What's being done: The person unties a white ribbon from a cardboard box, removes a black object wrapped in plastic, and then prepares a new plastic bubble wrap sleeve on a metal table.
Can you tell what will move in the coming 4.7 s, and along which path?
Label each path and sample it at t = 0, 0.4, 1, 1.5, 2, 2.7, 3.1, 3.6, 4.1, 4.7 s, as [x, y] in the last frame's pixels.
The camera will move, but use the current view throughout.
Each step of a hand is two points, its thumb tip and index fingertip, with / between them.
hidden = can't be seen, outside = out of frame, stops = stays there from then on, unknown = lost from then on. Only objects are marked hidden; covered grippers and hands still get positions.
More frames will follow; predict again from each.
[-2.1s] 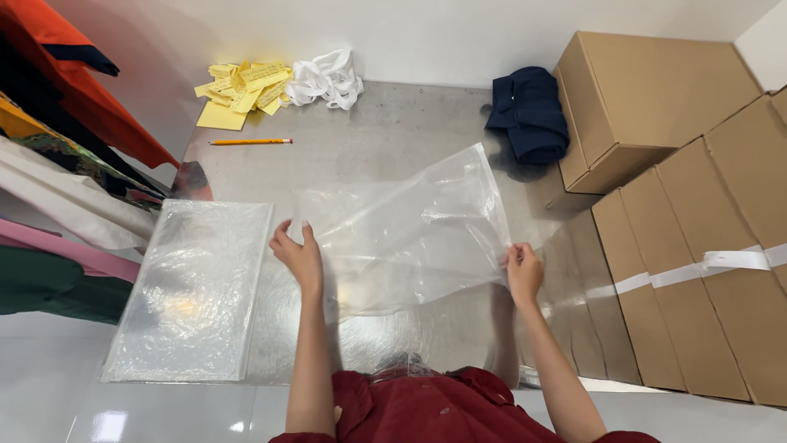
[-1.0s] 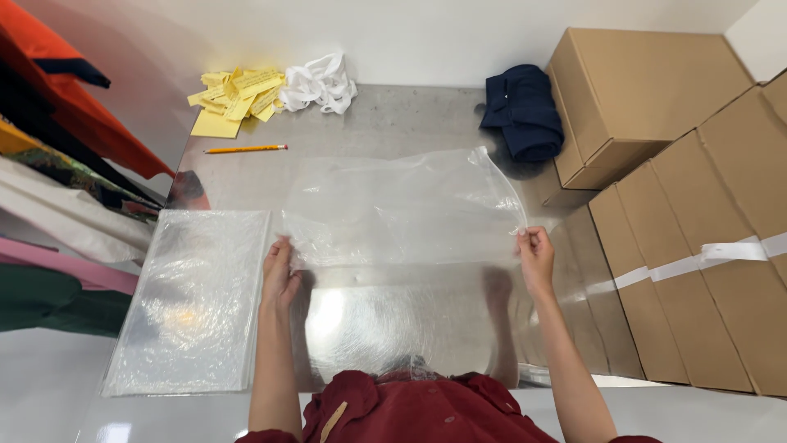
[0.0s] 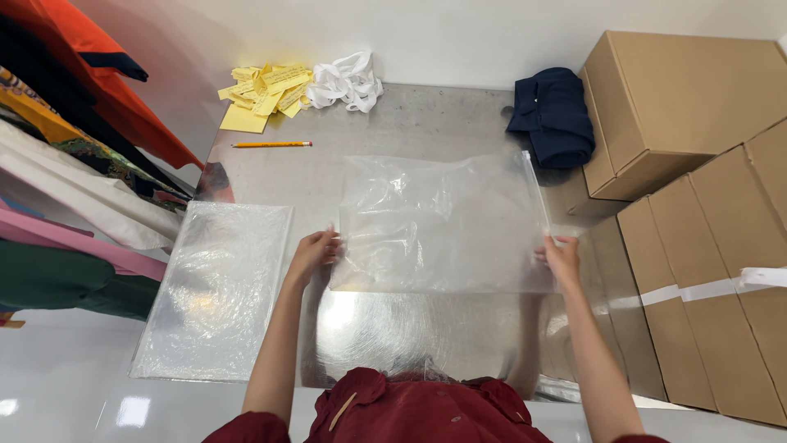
left hand: [335, 227]/[339, 236] [351, 250]/[348, 254] [341, 249]/[329, 253] [336, 260]/[331, 255] [336, 271]/[337, 250] [387, 253]/[382, 236] [357, 247]/[347, 232] [353, 250]/[349, 233] [383, 232]/[368, 216] [366, 164]/[354, 153]
right hand: [544, 233]/[555, 238] [499, 239]/[507, 221] [466, 248]/[470, 230] [399, 258]/[397, 235] [483, 264]/[484, 244] [410, 265]/[406, 242] [506, 256]/[511, 239] [368, 241]/[358, 222] [492, 212]/[502, 195] [499, 198]/[508, 184]

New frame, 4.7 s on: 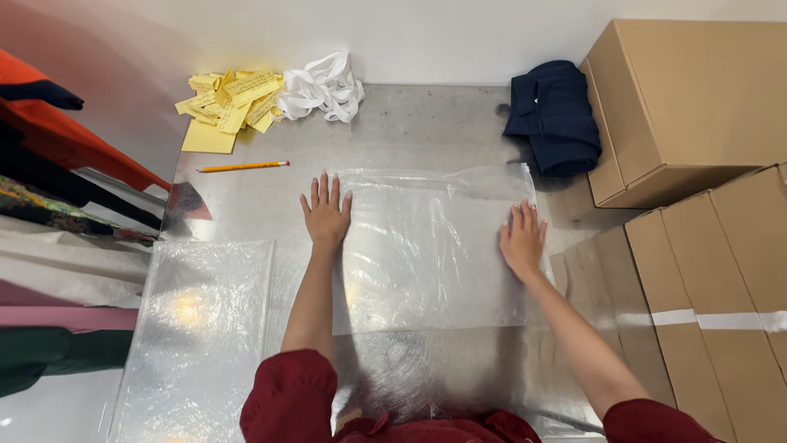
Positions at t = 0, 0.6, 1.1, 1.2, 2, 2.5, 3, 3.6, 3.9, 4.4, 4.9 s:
clear plastic zip bag: [439, 249] [439, 249] [439, 249] [440, 250] [383, 292] [389, 312] [392, 310] [384, 307] [385, 308] [369, 308] [333, 305]
left hand: [351, 194]/[336, 179] [356, 190]/[339, 176] [343, 210]/[324, 202] [342, 220]/[326, 220] [254, 302]/[239, 287] [442, 251]/[447, 241] [428, 242]/[430, 244] [368, 215]/[375, 218] [350, 218]/[357, 221] [391, 252]/[399, 262] [290, 302]/[278, 299]
right hand: [504, 224]/[513, 206] [450, 195]/[452, 170] [517, 203]/[527, 191] [519, 211]/[533, 197] [472, 251]/[481, 232] [452, 287]/[449, 279] [435, 248]/[435, 254] [513, 339]/[524, 348] [519, 351]/[533, 359] [466, 372]/[489, 378] [380, 321]/[380, 313]

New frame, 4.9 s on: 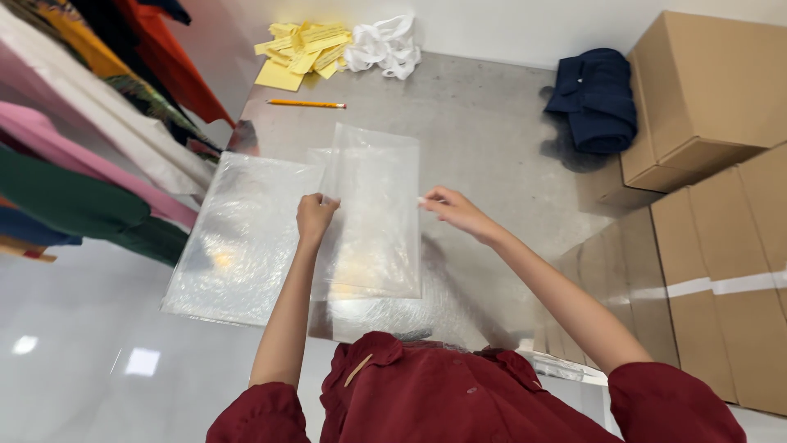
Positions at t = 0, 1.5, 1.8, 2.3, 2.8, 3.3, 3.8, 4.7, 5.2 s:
clear plastic zip bag: [373, 215] [416, 219] [413, 218] [413, 218] [413, 218] [413, 218] [408, 216] [236, 251] [238, 244]
left hand: [338, 204]/[327, 203] [368, 215]/[364, 216] [382, 198]/[375, 178] [396, 186]/[387, 171] [393, 184]/[384, 168] [394, 189]/[382, 173] [372, 213]/[358, 205] [178, 248]/[170, 240] [187, 238]/[181, 230]
right hand: [422, 203]/[420, 205] [439, 205]/[441, 184] [433, 208]/[434, 190] [433, 171]/[438, 153] [447, 217]/[450, 194] [448, 298]/[448, 255] [452, 213]/[460, 211] [285, 260]/[291, 250] [294, 253]/[288, 236]

